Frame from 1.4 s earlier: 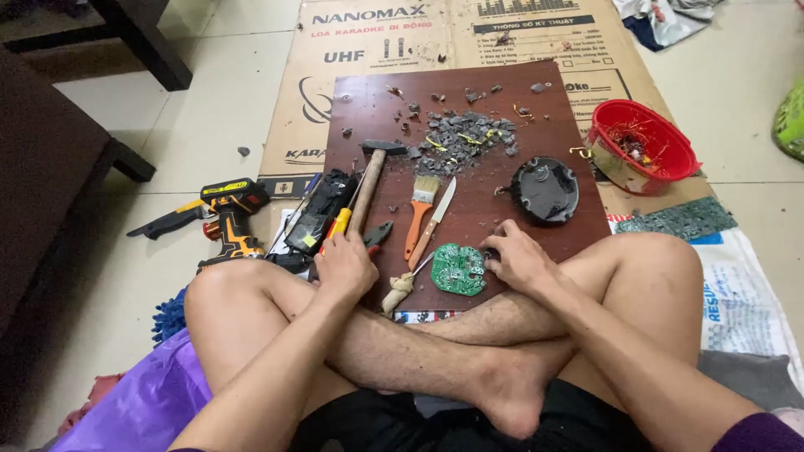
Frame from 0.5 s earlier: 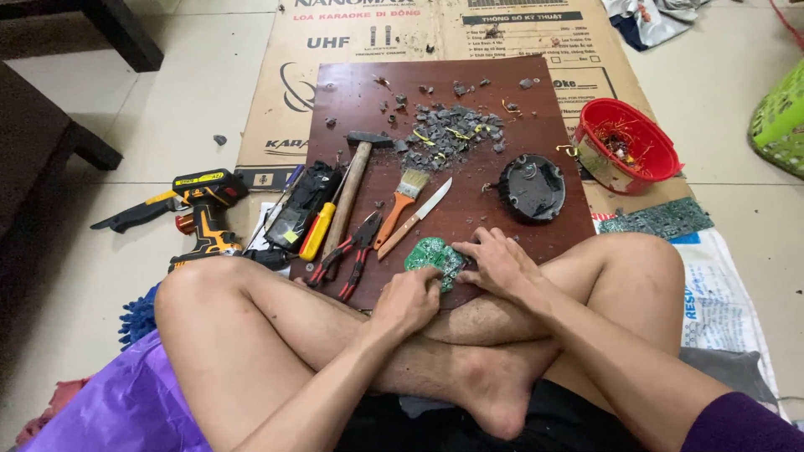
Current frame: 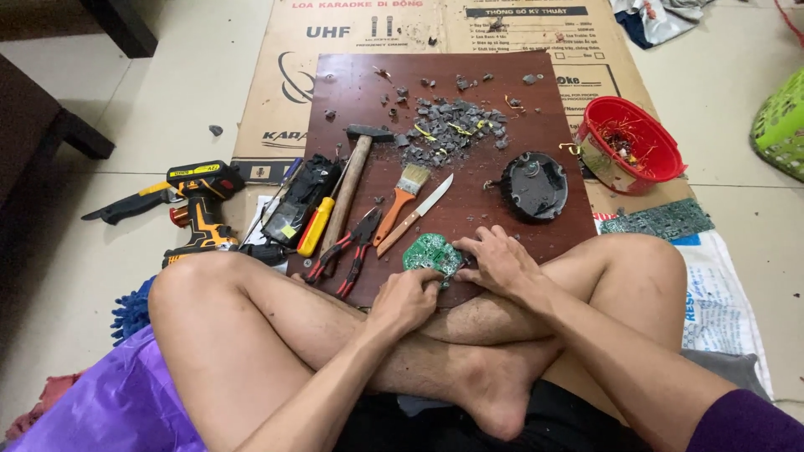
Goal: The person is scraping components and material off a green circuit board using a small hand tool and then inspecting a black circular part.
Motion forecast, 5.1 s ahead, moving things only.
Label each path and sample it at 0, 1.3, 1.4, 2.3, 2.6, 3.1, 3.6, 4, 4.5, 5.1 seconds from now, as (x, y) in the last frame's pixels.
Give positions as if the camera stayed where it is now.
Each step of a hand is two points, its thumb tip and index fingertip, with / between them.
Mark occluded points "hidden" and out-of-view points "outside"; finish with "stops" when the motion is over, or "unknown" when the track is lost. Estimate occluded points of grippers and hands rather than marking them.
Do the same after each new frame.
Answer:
left hand: (433, 286)/(444, 279) (436, 291)/(448, 282) (434, 287)/(445, 280) (427, 288)/(436, 276) (426, 273)/(437, 267) (422, 270)/(429, 268) (426, 272)/(436, 265) stops

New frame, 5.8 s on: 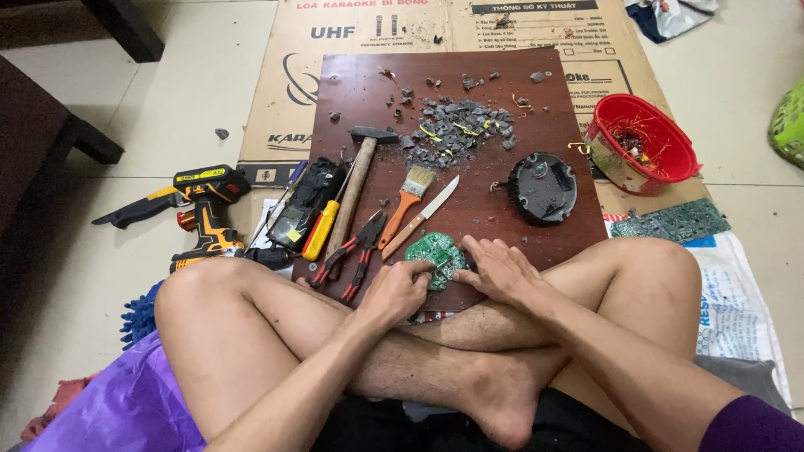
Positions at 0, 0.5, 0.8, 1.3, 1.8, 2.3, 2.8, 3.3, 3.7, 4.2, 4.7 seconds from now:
green rounded circuit board: (437, 259) (435, 254) (434, 256) (435, 257) (434, 258) (437, 260) (445, 282) (449, 283) (468, 249) (465, 258) (458, 272)
red and black pliers: (359, 246) (359, 246) (359, 246) (359, 246) (359, 246) (359, 246) (359, 246) (371, 238) (368, 240) (377, 241) (423, 272)
small screwdriver with beige wrapped handle: hidden hidden hidden hidden (440, 274) (421, 279) (401, 284) (381, 289) stops
left hand: (429, 280)/(439, 271) (444, 278)/(454, 277) (433, 283)/(443, 276) (429, 282)/(439, 276) (430, 295)/(440, 280) (429, 277)/(439, 268) (419, 282)/(425, 276) (367, 267)/(357, 251) (345, 245)/(338, 238) (363, 255)/(353, 246) (392, 276)/(407, 255)
right hand: (457, 272)/(464, 251) (458, 273)/(464, 251) (456, 270)/(465, 250) (454, 274)/(462, 252) (456, 275)/(459, 253) (455, 276)/(459, 253) (456, 262)/(474, 252) (455, 273)/(462, 259) (487, 248)/(482, 250) (486, 263)/(481, 250) (485, 266)/(475, 252)

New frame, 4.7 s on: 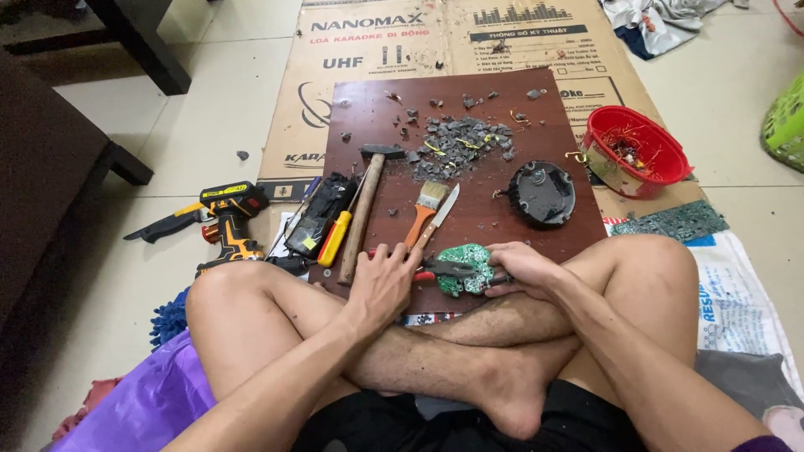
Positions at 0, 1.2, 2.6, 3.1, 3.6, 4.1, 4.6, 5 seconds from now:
green rounded circuit board: (464, 270) (483, 240) (481, 236) (477, 238) (476, 241) (461, 264) stops
red and black pliers: (430, 269) (464, 283) (367, 224) (370, 246) stops
small screwdriver with beige wrapped handle: (390, 282) (390, 282) (390, 282) (399, 274) (397, 266) (429, 282) hidden hidden
left hand: (401, 273)/(414, 254) (475, 301)/(472, 302) (359, 236)/(346, 233) (390, 282)/(386, 273) (392, 277)/(386, 271) (429, 287)/(428, 286) (441, 286)/(449, 284) (448, 281)/(455, 283)
right hand: (488, 262)/(479, 251) (505, 235)/(503, 242) (534, 176)/(528, 181) (495, 248)/(487, 248) (507, 240)/(509, 232) (488, 275)/(462, 232) (473, 285)/(476, 249) (472, 286)/(478, 249)

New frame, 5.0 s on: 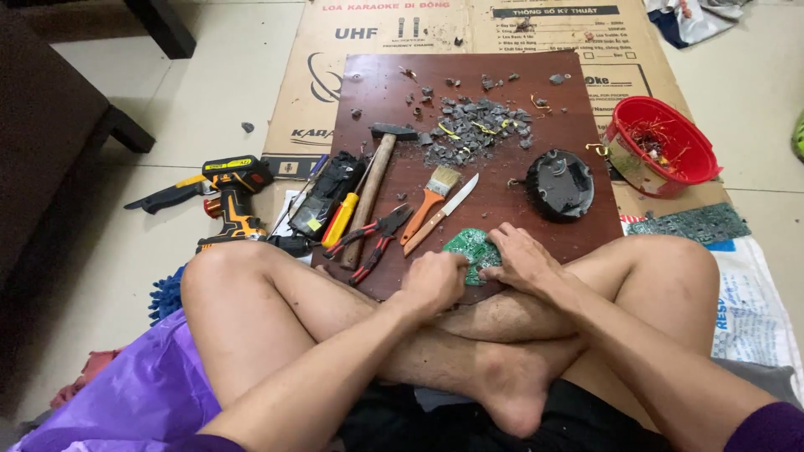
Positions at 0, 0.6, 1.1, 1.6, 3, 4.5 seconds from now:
green rounded circuit board: (472, 255) (470, 254) (471, 243) (476, 235) (511, 241) (496, 255)
red and black pliers: (379, 234) (379, 234) (379, 234) (379, 234) (403, 241) (454, 246)
small screwdriver with beige wrapped handle: hidden hidden (430, 258) (447, 277) (440, 312) (440, 312)
left hand: (458, 271)/(465, 274) (446, 295)/(454, 294) (430, 268)/(427, 261) (453, 286)/(451, 276) (393, 253)/(385, 244) (450, 259)/(431, 250)
right hand: (481, 277)/(489, 240) (478, 273)/(493, 242) (486, 266)/(493, 239) (490, 255)/(481, 229) (522, 232)/(527, 232) (501, 245)/(500, 228)

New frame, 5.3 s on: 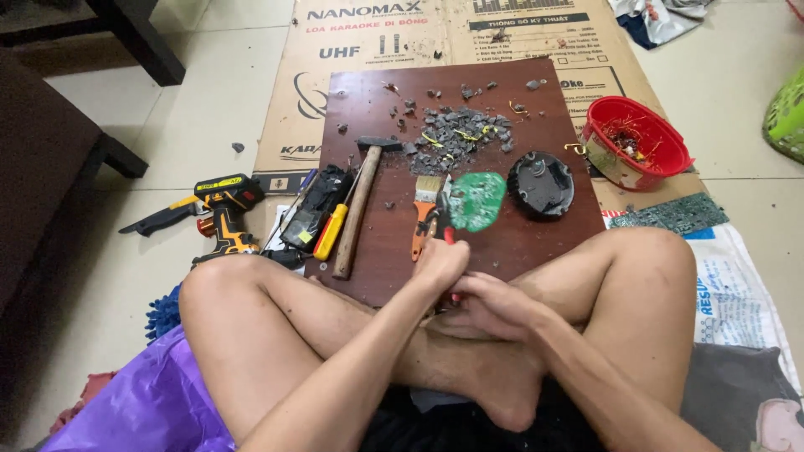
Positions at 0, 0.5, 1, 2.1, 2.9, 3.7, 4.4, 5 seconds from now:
green rounded circuit board: (476, 201) (487, 216) (530, 236) (507, 228) (475, 242) stops
red and black pliers: (442, 232) (451, 241) (455, 245) (376, 249) stops
left hand: (460, 247)/(439, 249) (475, 269)/(454, 269) (476, 265)/(457, 264) (427, 260)/(430, 256) (445, 279)/(442, 263) (440, 270)/(436, 261) (443, 275)/(439, 267) (446, 272)/(444, 276)
right hand: (442, 292)/(438, 285) (441, 272)/(441, 301) (441, 271)/(439, 286) (508, 225)/(516, 216) (451, 276)/(448, 262) (473, 246)/(477, 244) (457, 275)/(455, 270) (453, 279)/(461, 274)

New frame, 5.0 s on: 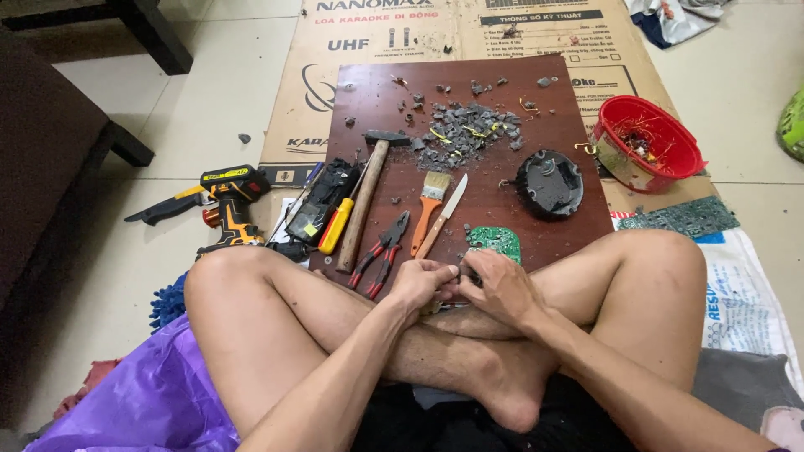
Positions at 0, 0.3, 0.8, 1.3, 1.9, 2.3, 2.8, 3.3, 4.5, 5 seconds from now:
small black electronic component: (465, 270) (461, 269) (463, 268) (465, 258) (465, 268) (458, 264) (459, 261) (460, 264) (493, 236) hidden
left hand: (454, 271)/(451, 275) (454, 273)/(449, 266) (453, 272)/(449, 269) (442, 266)/(442, 254) (458, 278)/(455, 269) (447, 269)/(451, 260) (452, 272)/(455, 268) (459, 281)/(454, 267) (440, 282)/(434, 273) (434, 303)/(428, 295)
right hand: (461, 278)/(469, 274) (463, 277)/(460, 266) (461, 275)/(466, 271) (472, 271)/(471, 258) (468, 281)/(466, 274) (465, 274)/(469, 268) (470, 264)/(473, 259) (465, 273)/(464, 269) (483, 244)/(485, 240) (622, 143)/(621, 138)

